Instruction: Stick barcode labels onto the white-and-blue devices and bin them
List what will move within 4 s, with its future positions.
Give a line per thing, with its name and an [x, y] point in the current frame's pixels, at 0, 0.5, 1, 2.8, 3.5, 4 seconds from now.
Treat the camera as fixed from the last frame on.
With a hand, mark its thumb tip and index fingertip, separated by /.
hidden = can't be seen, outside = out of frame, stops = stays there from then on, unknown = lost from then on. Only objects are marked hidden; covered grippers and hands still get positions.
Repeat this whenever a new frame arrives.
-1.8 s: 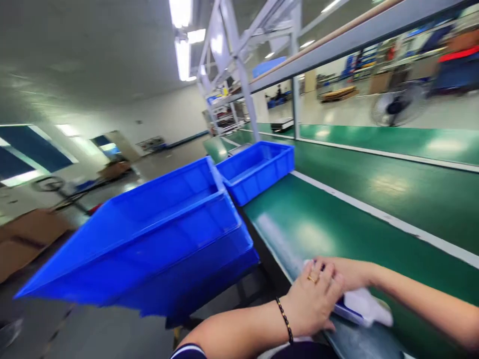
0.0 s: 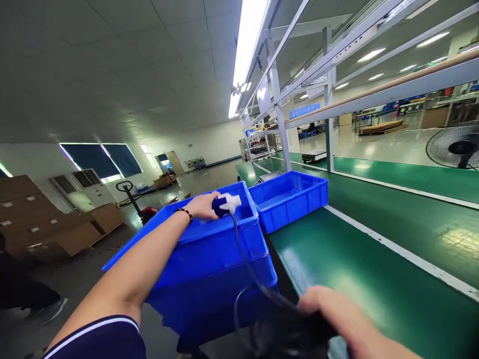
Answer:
white-and-blue corded device: hidden hidden hidden hidden [431, 354] [397, 342]
barcode label: hidden hidden hidden hidden [381, 271] outside
left hand: [219, 217]/[222, 200] [246, 244]/[250, 243] unknown
right hand: [317, 356]/[302, 320] outside/[310, 336] unknown

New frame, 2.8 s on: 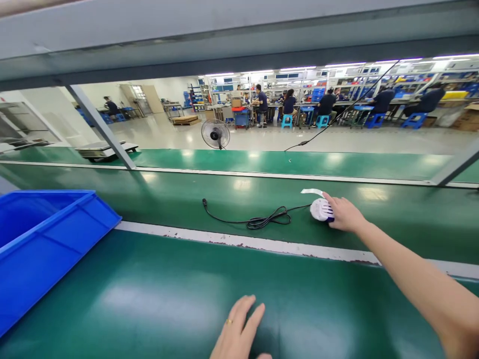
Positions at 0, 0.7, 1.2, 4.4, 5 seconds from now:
white-and-blue corded device: [323, 209] outside outside outside outside
barcode label: [312, 191] outside hidden hidden hidden
left hand: [261, 341]/[262, 304] outside outside outside outside
right hand: [331, 221]/[321, 196] outside/[174, 311] outside/[237, 357] unknown

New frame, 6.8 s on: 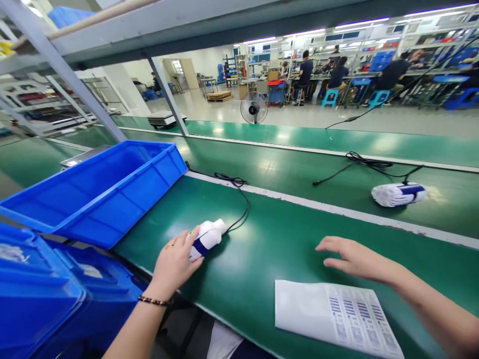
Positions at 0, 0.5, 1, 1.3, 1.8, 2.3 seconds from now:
white-and-blue corded device: [204, 240] [192, 220] stops
white-and-blue corded device: [398, 194] [398, 194] [398, 194] [398, 194] [329, 181] [302, 202]
sheet of barcode labels: [337, 315] [341, 315] [326, 309] [313, 293] [351, 285] hidden
barcode label: [210, 248] [191, 226] stops
barcode label: hidden hidden [323, 285] [333, 273] [319, 168] [287, 187]
left hand: [197, 254]/[198, 229] [334, 300]/[318, 284] [317, 285]/[312, 286] [302, 273]/[301, 275] [320, 293]/[311, 268] [304, 257]/[302, 232]
right hand: [325, 261]/[315, 252] [336, 277]/[322, 272] [328, 279]/[330, 287] [343, 280]/[341, 291] [341, 189]/[327, 175] [320, 215]/[300, 187]

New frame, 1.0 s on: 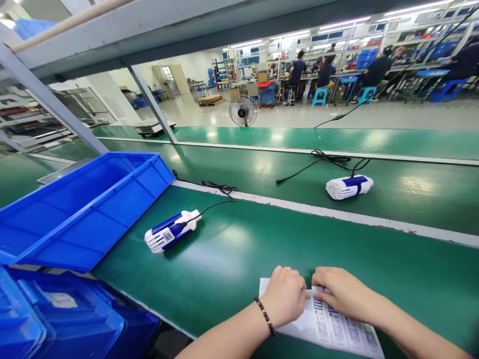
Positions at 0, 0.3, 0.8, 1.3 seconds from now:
white-and-blue corded device: [349, 186] [349, 186] [318, 184] [292, 210]
sheet of barcode labels: [320, 319] [305, 303] [343, 293] hidden
barcode label: [314, 295] [322, 284] [308, 169] [275, 192]
left hand: [308, 295]/[303, 296] [293, 283]/[292, 285] [313, 303]/[302, 276] [293, 267]/[289, 241]
right hand: [320, 287]/[322, 296] [332, 292]/[330, 303] [331, 189]/[316, 176] [309, 220]/[287, 192]

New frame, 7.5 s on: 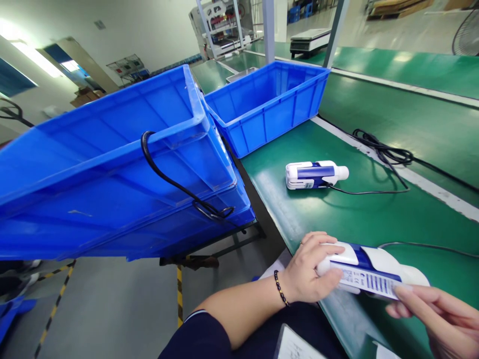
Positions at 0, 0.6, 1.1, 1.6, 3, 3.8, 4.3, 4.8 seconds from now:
white-and-blue corded device: [367, 269] [367, 272] [357, 264] [333, 249] [300, 153] stops
white-and-blue corded device: hidden hidden hidden hidden outside [360, 217] stops
sheet of barcode labels: [388, 353] [388, 353] [388, 353] [388, 353] hidden outside outside outside
left hand: [345, 277]/[347, 252] [348, 302]/[344, 249] [335, 282]/[346, 254] [339, 273]/[366, 254] [403, 296]/[452, 264] outside outside outside

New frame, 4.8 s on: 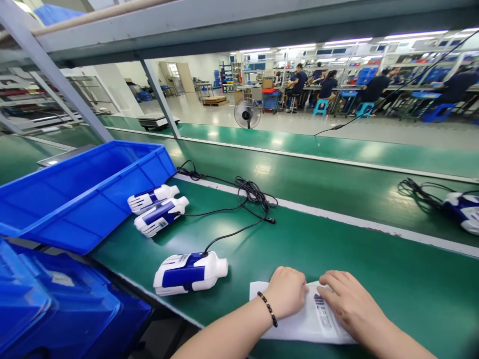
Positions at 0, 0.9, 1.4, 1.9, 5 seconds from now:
white-and-blue corded device: [189, 273] [200, 255] [206, 246] [201, 236] [201, 236]
white-and-blue corded device: [464, 211] [441, 203] [412, 203] [300, 215] [232, 269]
sheet of barcode labels: [305, 314] hidden hidden [285, 309] [285, 309]
barcode label: [320, 304] [392, 165] [408, 178] [298, 155] [239, 278]
right hand: [327, 292]/[319, 295] [393, 183]/[394, 170] [417, 186]/[418, 175] [325, 191]/[309, 167] unknown

